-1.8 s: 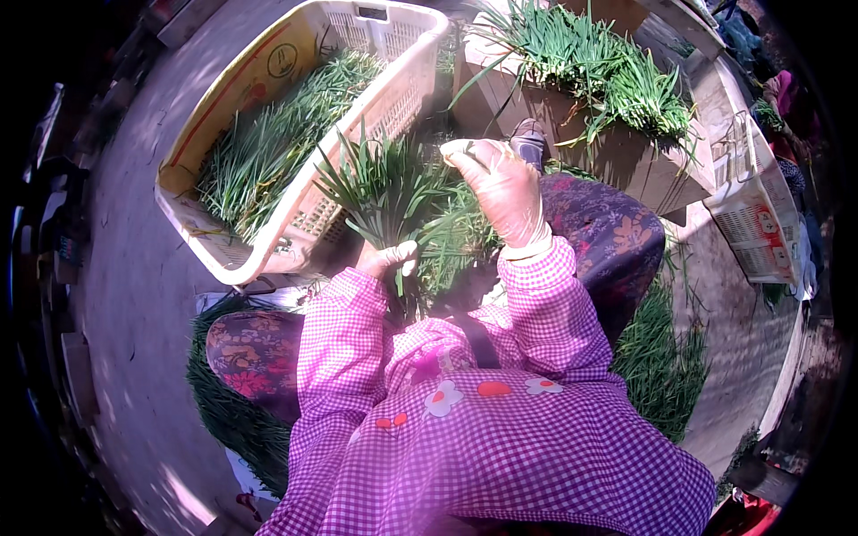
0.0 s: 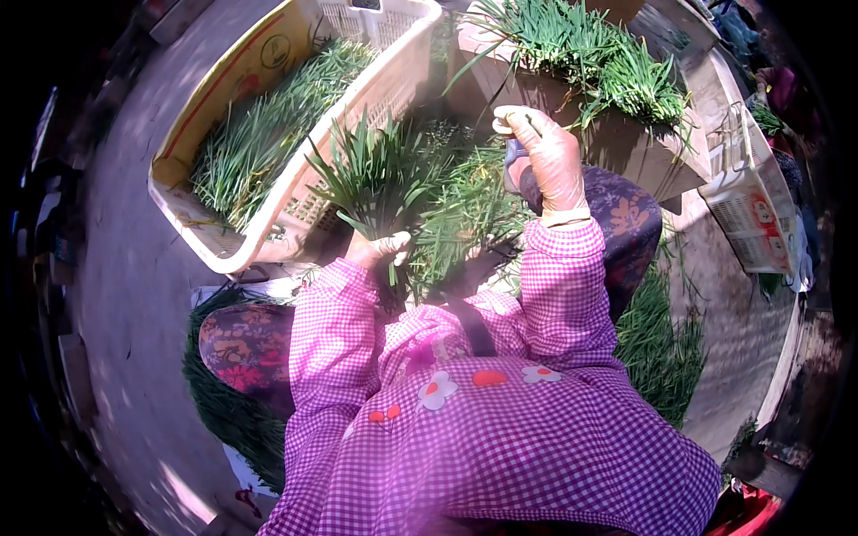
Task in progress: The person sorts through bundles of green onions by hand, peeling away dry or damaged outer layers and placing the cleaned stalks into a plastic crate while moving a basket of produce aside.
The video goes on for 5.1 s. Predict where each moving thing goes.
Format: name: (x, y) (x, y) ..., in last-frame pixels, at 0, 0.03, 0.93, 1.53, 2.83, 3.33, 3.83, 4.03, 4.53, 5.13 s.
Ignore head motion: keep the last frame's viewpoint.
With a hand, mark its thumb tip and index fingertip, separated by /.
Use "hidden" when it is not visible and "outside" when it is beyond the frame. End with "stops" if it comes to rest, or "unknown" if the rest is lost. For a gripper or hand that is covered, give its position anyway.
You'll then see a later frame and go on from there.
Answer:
small neat bunch of green onions: (373, 194) (372, 195) (378, 202) (372, 202) (165, 387) (182, 482) (220, 426) (235, 422) (238, 429) hidden
left hand: (404, 237)/(406, 228) (402, 236)/(405, 226) (405, 250)/(399, 215) (406, 259)/(400, 206) (163, 412)/(136, 397) (206, 470)/(202, 472) (213, 420)/(208, 410) (221, 420)/(209, 424) (238, 433)/(216, 416) (223, 426)/(210, 417)
right hand: (501, 120)/(496, 113) (491, 127)/(486, 120) (449, 155)/(454, 150) (416, 184)/(431, 161) (350, 128)/(339, 127) (294, 152)/(287, 145) (301, 151)/(296, 142) (303, 161)/(291, 153) (303, 163)/(289, 158) (642, 91)/(636, 69)

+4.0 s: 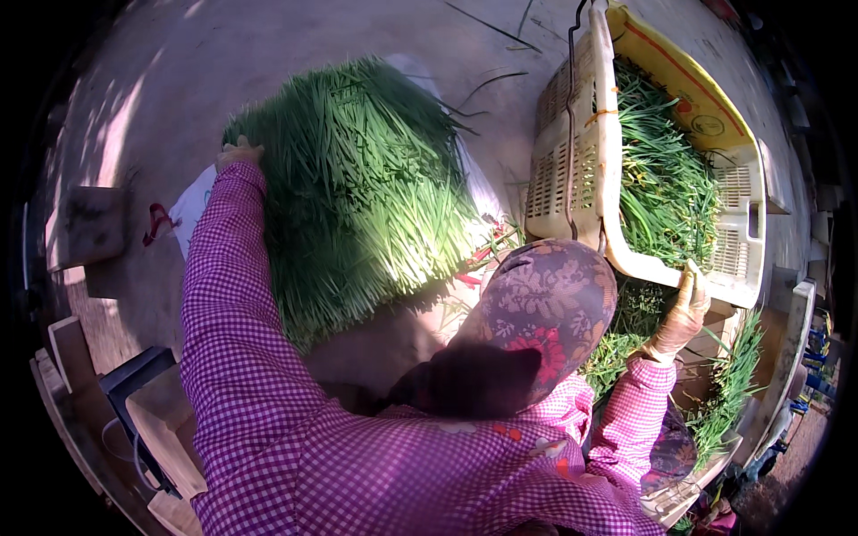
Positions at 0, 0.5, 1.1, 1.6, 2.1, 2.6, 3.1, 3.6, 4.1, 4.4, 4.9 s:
large loose bunch of green onions: hidden hidden hidden (543, 507) (522, 481) (544, 453) (555, 448) (551, 440) (580, 513) (583, 494) (693, 455)
left hand: (258, 156)/(240, 138) (255, 191)/(263, 151) (264, 181)/(268, 156) (647, 91)/(675, 81) (758, 283)/(763, 298) (747, 273)/(725, 269) (724, 249)/(702, 234) (704, 257)/(692, 251) (725, 275)/(704, 261) (708, 381)/(725, 390) (653, 520)/(672, 498)
right hand: (686, 278)/(692, 263) (685, 279)/(690, 263) (713, 471)/(723, 462) outside (519, 501)/(507, 507) (541, 466)/(542, 473) (568, 455)/(561, 472) (559, 449)/(557, 460) (590, 514)/(592, 514) (587, 496)/(592, 501) (674, 517)/(685, 512)

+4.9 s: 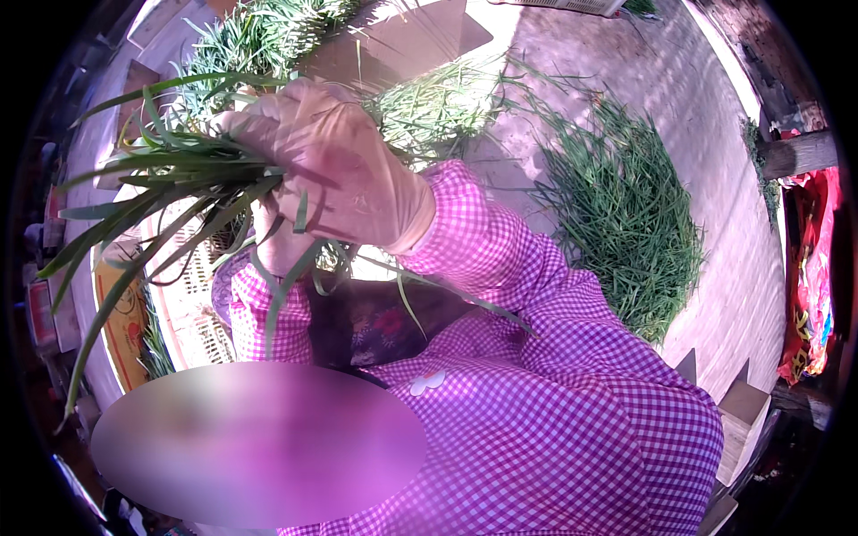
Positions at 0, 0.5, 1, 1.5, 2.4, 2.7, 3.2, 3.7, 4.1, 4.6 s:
large loose bunch of green onions: (235, 172) (210, 244) (208, 255) (226, 249) (154, 328) (167, 333) (187, 338) (182, 354) (203, 356) (204, 361)
left hand: (322, 172)/(294, 126) (142, 237)/(146, 212) (131, 252)/(139, 237) (154, 224)/(161, 203) (96, 365)/(88, 335) (117, 372)/(112, 354) (139, 374)/(133, 360) (158, 402)/(147, 384) (165, 401)/(161, 389) (164, 400)/(159, 397)
right hand: (257, 176)/(241, 139) (434, 111)/(430, 108) (482, 190)/(488, 186) (370, 73)/(364, 71) (398, 290)/(391, 284) (406, 229)/(406, 224) (208, 139)/(184, 144) (196, 339)/(190, 355) (234, 344)/(203, 304) (230, 230)/(225, 217)

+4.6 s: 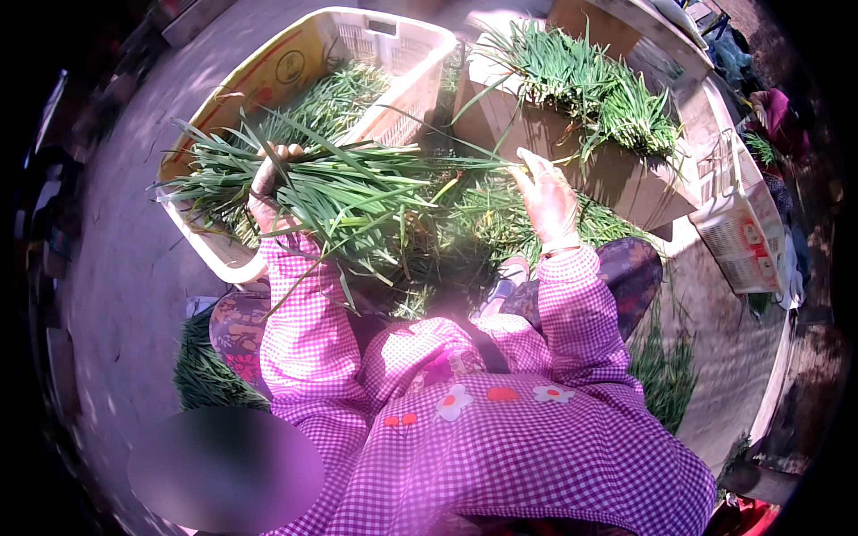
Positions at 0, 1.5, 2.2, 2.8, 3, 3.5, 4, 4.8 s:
large loose bunch of green onions: (315, 188) (338, 196) (336, 197) (208, 209) (209, 228) (214, 238) (226, 194) (245, 176)
pile of green onion scraps: (449, 239) (449, 239) (449, 239) (426, 221) (432, 226) (581, 220) (602, 214) (602, 214)
left hand: (273, 160)/(267, 151) (340, 175)/(337, 163) (328, 175)/(327, 164) (141, 183)/(151, 169) (143, 195)/(155, 180) (132, 204)/(148, 189) (164, 163)/(168, 147) (174, 156)/(178, 153)
right hand: (516, 170)/(517, 157) (499, 200)/(502, 196) (416, 199)/(411, 202) (406, 266)/(397, 253) (381, 296)/(371, 289) (568, 241)/(571, 237) (359, 225)/(341, 207) (362, 189)/(360, 185)

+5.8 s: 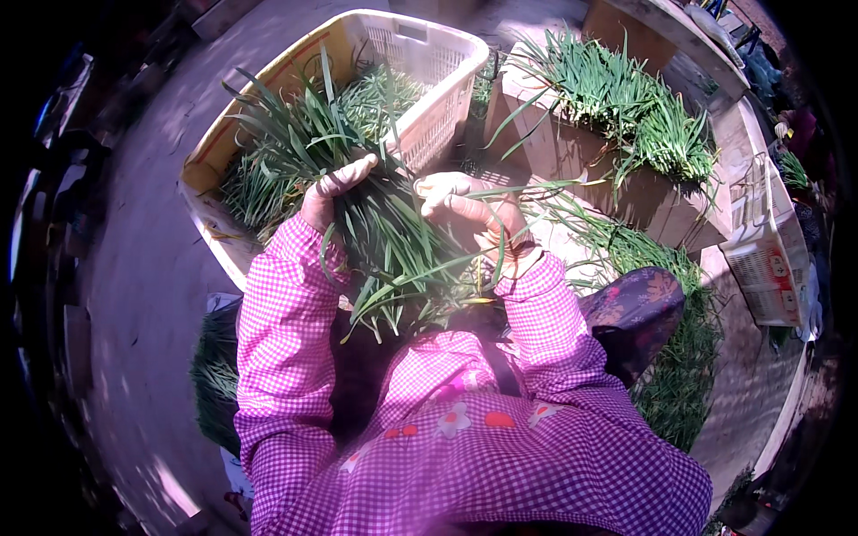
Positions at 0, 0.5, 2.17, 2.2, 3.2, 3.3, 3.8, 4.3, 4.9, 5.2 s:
large loose bunch of green onions: (359, 208) (331, 199) (325, 196) (326, 199) (332, 187) (333, 181) (319, 186) (332, 194) (327, 191) (326, 183)
left hand: (359, 161)/(383, 150) (282, 141)/(293, 138) (274, 152)/(276, 147) (280, 151)/(281, 147) (280, 154)/(282, 139) (284, 151)/(287, 136) (259, 154)/(268, 144) (286, 157)/(297, 143) (266, 156)/(270, 151) (257, 162)/(265, 155)
right hand: (455, 199)/(436, 194) (549, 162)/(518, 165) (460, 191)/(468, 158) (443, 192)/(451, 152) (438, 221)/(416, 204) (452, 220)/(428, 205) (526, 161)/(514, 163) (433, 208)/(442, 196) (481, 170)/(476, 168) (417, 225)/(428, 219)

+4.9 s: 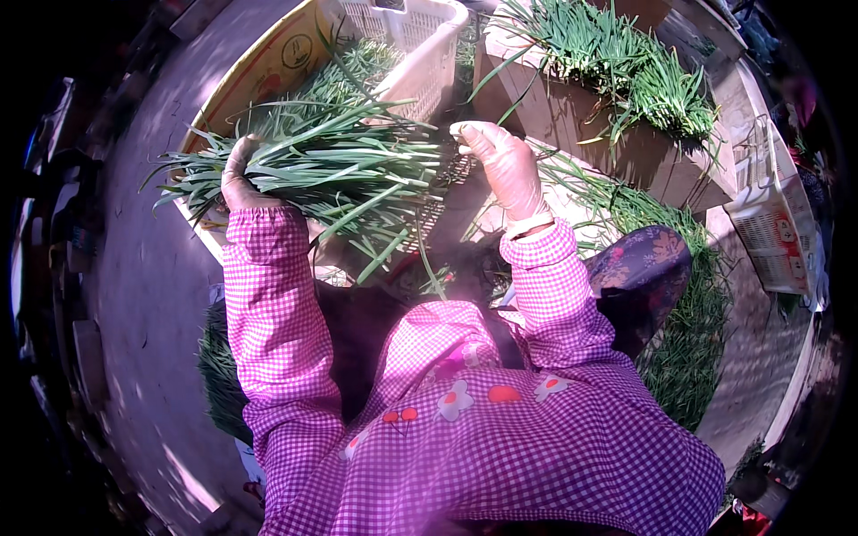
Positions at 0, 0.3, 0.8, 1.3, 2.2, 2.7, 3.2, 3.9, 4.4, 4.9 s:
large loose bunch of green onions: (308, 167) (308, 160) (307, 160) (327, 161) (250, 163) (288, 175) (319, 178) (357, 194) (337, 202) (328, 189)
left hand: (244, 141)/(248, 135) (236, 147)/(244, 140) (232, 144)/(243, 137) (262, 134)/(274, 134) (179, 179)/(186, 168) (202, 154)/(210, 143) (248, 137)/(256, 131) (312, 145)/(334, 142) (241, 158)/(275, 156) (274, 153)/(289, 171)
right hand: (464, 130)/(459, 129) (401, 192)/(414, 185) (500, 130)/(478, 128) (425, 167)/(412, 152) (508, 165)/(499, 169) (522, 148)/(539, 152) (589, 116)/(563, 115) (440, 207)/(414, 195) (483, 152)/(463, 149) (478, 190)/(483, 197)

